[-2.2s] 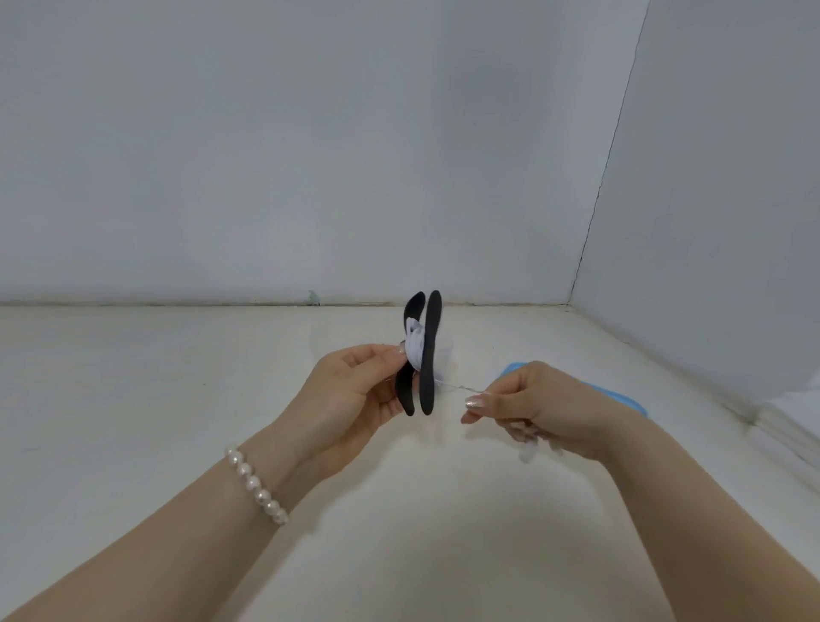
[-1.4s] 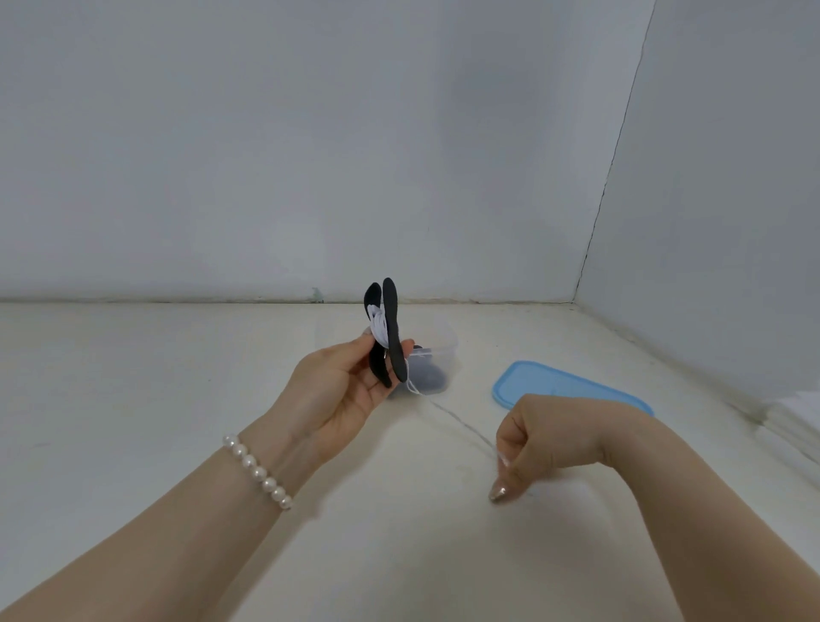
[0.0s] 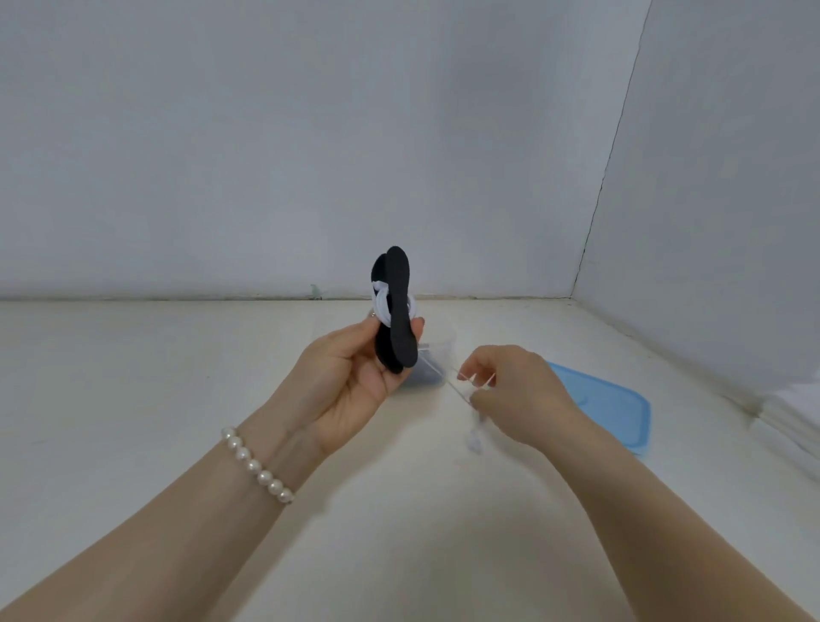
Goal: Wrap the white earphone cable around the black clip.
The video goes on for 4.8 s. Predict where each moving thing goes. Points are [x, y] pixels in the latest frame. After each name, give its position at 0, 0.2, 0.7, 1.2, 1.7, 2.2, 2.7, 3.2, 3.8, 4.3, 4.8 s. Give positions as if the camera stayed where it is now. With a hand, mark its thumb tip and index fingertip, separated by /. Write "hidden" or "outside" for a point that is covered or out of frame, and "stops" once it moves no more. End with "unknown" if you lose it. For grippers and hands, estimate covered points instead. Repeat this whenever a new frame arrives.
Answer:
black clip: [396, 309] [383, 305] [408, 329] [346, 291] [441, 407] [428, 414] [397, 346] [436, 370] [442, 427] [435, 408] [427, 434]
white earphone cable: [383, 305] [370, 301] [401, 324] [335, 289] [439, 398] [433, 408] [404, 346] [430, 361] [453, 420] [446, 402] [438, 433]
left hand: [388, 311]/[410, 302] [375, 308]/[402, 298] [397, 329]/[422, 336] [341, 294]/[360, 287] [430, 401]/[433, 414] [419, 401]/[417, 410] [394, 344]/[411, 361] [423, 364]/[437, 378] [439, 413]/[434, 418] [427, 396]/[425, 403] [436, 418]/[431, 393]
right hand: [479, 391]/[454, 381] [512, 404]/[499, 394] [391, 432]/[381, 371] [423, 368]/[434, 411] [500, 345]/[531, 375] [493, 332]/[490, 351] [403, 404]/[396, 437] [433, 421]/[447, 444] [479, 398]/[455, 392] [467, 394]/[454, 369] [462, 426]/[449, 368]

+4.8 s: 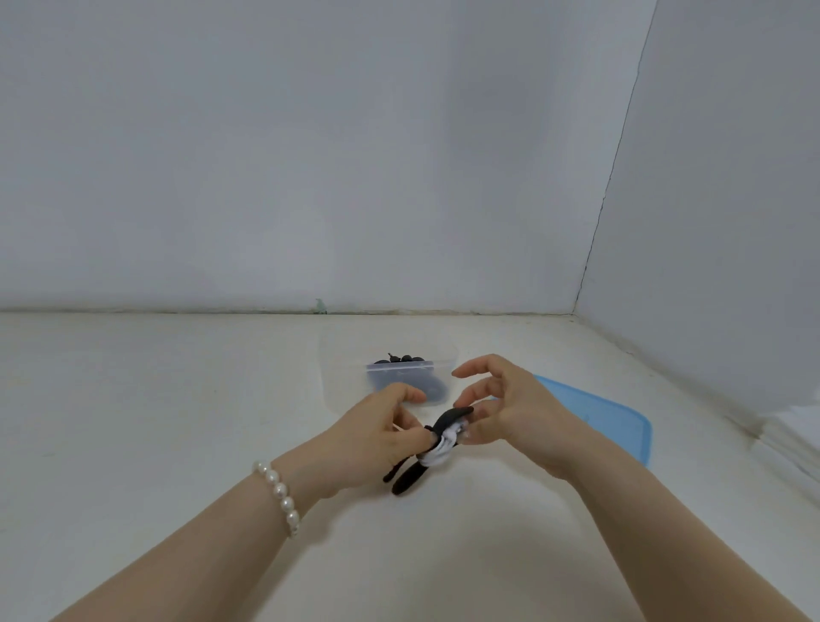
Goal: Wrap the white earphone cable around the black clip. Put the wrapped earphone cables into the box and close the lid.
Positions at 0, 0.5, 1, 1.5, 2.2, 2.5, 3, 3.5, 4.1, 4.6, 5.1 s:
black clip: [430, 449] [436, 387] [400, 335] [394, 359] [395, 384] [395, 395] [395, 395] [395, 395] [395, 395] [395, 395] hidden
white earphone cable: [441, 448] [438, 394] [397, 348] hidden hidden hidden hidden hidden hidden hidden hidden
blue box lid: [596, 419] [596, 419] [596, 419] [596, 419] [596, 419] [596, 419] [600, 407] [536, 303] [432, 284] [438, 344] [441, 377]
clear plastic box: [389, 372] [389, 372] [400, 376] [412, 400] [432, 406] [432, 402] [432, 404] [434, 411] [435, 419] stops
left hand: [439, 432]/[434, 407] [441, 404]/[446, 401] [395, 329]/[400, 333] [378, 342]/[374, 339] [398, 333]/[388, 349] [401, 354]/[385, 319] [377, 372]/[363, 334] [390, 379]/[371, 315] [366, 297]/[361, 315] [371, 325]/[379, 334] [364, 365]/[362, 365]
right hand: [464, 441]/[452, 383] [445, 382]/[446, 361] [444, 382]/[419, 371] [434, 371]/[431, 389] [456, 391]/[447, 400] [518, 382]/[520, 380] [522, 402]/[526, 411] [554, 328]/[542, 327] [474, 312]/[530, 245] [526, 332]/[510, 315] [529, 371]/[520, 363]

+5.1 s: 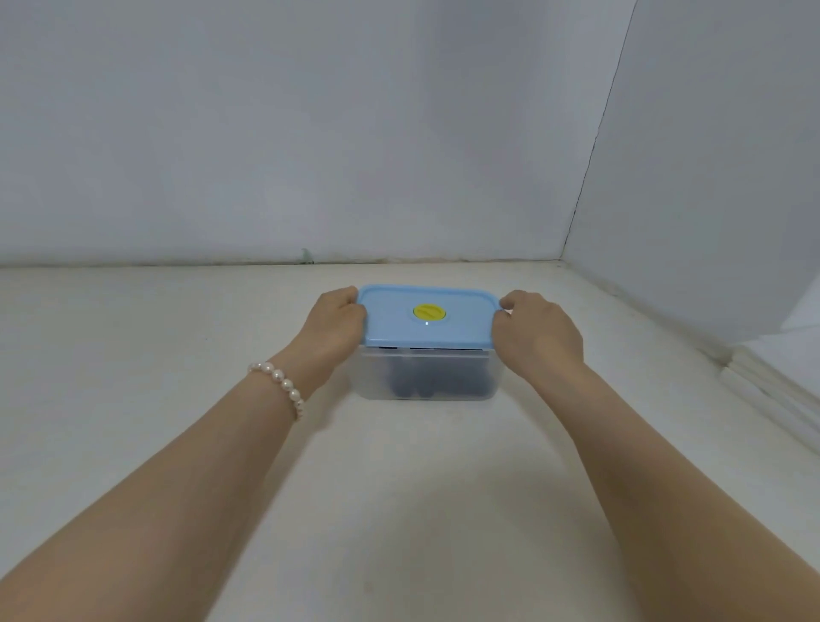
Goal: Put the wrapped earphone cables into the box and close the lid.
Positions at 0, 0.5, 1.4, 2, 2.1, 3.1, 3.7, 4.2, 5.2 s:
blue box lid: [429, 317] [427, 322] [427, 329] [426, 337] [429, 336] [424, 339] [426, 343] stops
clear plastic box: [425, 365] [425, 371] [425, 374] [420, 384] stops
left hand: [353, 312]/[351, 310] [359, 327]/[365, 304] [374, 328]/[381, 312] [402, 285]/[371, 316] [424, 288]/[386, 261] [458, 359]/[426, 295] [461, 375]/[437, 302] stops
right hand: [514, 312]/[506, 306] [515, 326]/[506, 320] [495, 328]/[514, 341] [492, 273]/[512, 294] [475, 272]/[490, 261] [430, 312]/[444, 308] [418, 324]/[438, 295] [413, 332]/[438, 298] [434, 313]/[448, 286]

